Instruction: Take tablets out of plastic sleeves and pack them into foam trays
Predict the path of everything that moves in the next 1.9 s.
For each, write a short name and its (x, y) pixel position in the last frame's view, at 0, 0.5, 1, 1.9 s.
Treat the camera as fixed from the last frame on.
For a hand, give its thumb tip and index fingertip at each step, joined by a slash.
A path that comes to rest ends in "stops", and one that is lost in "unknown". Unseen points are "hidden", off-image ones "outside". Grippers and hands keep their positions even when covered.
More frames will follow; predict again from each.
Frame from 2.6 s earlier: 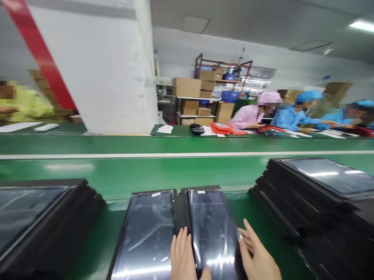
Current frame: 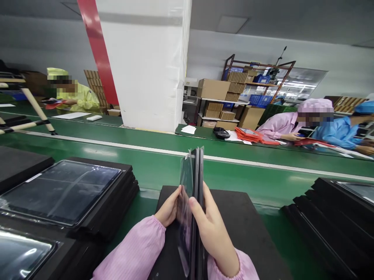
right hand: (193, 193)/(197, 173) (206, 186)/(202, 172) (199, 191)/(195, 174) (201, 200)/(196, 179)

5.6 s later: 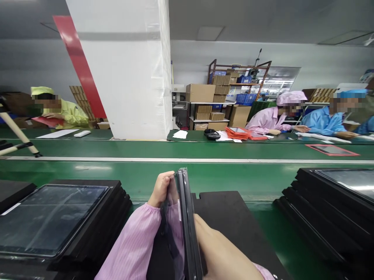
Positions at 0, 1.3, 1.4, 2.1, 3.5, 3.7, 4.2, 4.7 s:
grey tablet in clear plastic sleeve: (178, 227) (184, 233) (184, 232) (184, 235) (185, 238) (190, 238) (202, 222) (202, 221)
grey tablet in clear plastic sleeve: (190, 226) (197, 230) (197, 230) (199, 232) (203, 234) (209, 235) (233, 227) (235, 228)
left hand: (168, 177)/(173, 187) (173, 180)/(173, 189) (174, 180)/(173, 189) (174, 180)/(174, 190) (177, 188)/(179, 194) (181, 187)/(181, 194) (192, 182)/(191, 189) (192, 182)/(189, 190)

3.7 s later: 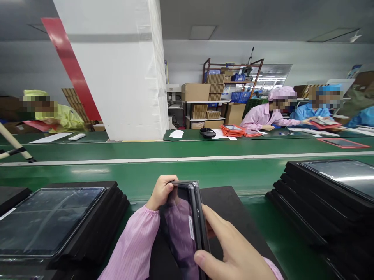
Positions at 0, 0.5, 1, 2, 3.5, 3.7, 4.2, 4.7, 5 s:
grey tablet in clear plastic sleeve: (181, 229) (194, 215) (195, 214) (191, 222) (174, 222) (175, 220) (176, 220) (179, 220) (180, 221)
grey tablet in clear plastic sleeve: (199, 226) (223, 217) (225, 219) (216, 227) (180, 221) (182, 219) (185, 219) (190, 219) (190, 220)
left hand: (173, 183)/(175, 191) (185, 178)/(185, 185) (185, 178)/(183, 186) (183, 177)/(181, 188) (171, 154)/(177, 165) (171, 155)/(177, 166) (170, 154)/(175, 165) (175, 155)/(178, 166) (175, 156)/(179, 167)
right hand: (198, 251)/(185, 203) (225, 207)/(209, 192) (224, 204)/(208, 196) (216, 209)/(200, 197) (186, 265)/(175, 236) (182, 226)/(172, 211) (186, 218)/(174, 204) (195, 219)/(178, 213) (195, 223)/(180, 218)

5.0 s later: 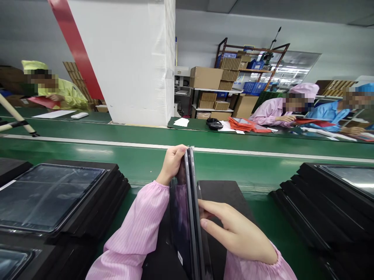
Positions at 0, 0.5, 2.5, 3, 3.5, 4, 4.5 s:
grey tablet in clear plastic sleeve: (185, 215) (186, 216) (198, 225) (200, 225) (207, 231) (198, 234) (159, 227)
grey tablet in clear plastic sleeve: (196, 215) (199, 216) (210, 227) (212, 227) (220, 233) (211, 236) (166, 223)
right hand: (201, 219)/(185, 212) (202, 213)/(187, 212) (214, 203)/(214, 169) (211, 212)/(218, 172) (229, 204)/(227, 184) (218, 205)/(222, 179) (186, 200)/(178, 204)

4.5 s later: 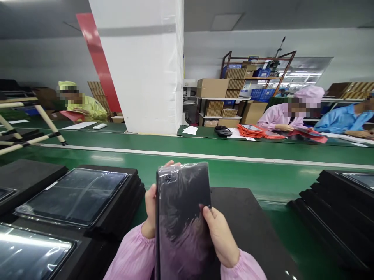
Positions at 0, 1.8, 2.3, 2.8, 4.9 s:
grey tablet in clear plastic sleeve: (180, 227) hidden hidden hidden (186, 217)
grey tablet in clear plastic sleeve: (186, 224) (196, 204) (194, 211) (196, 209) (250, 230)
left hand: (154, 185)/(176, 185) (184, 227)/(191, 205) (183, 224)/(181, 214) (184, 221)/(182, 214) (168, 220)/(169, 213)

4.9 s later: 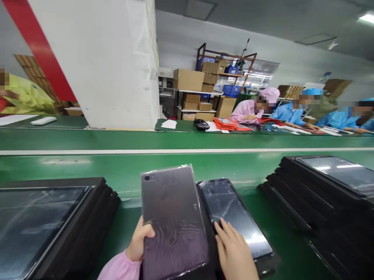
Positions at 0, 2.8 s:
grey tablet in clear plastic sleeve: (234, 219) (228, 215)
left hand: (152, 231)/(153, 221) (149, 221)/(147, 218)
right hand: (219, 234)/(213, 223) (188, 214)/(184, 202)

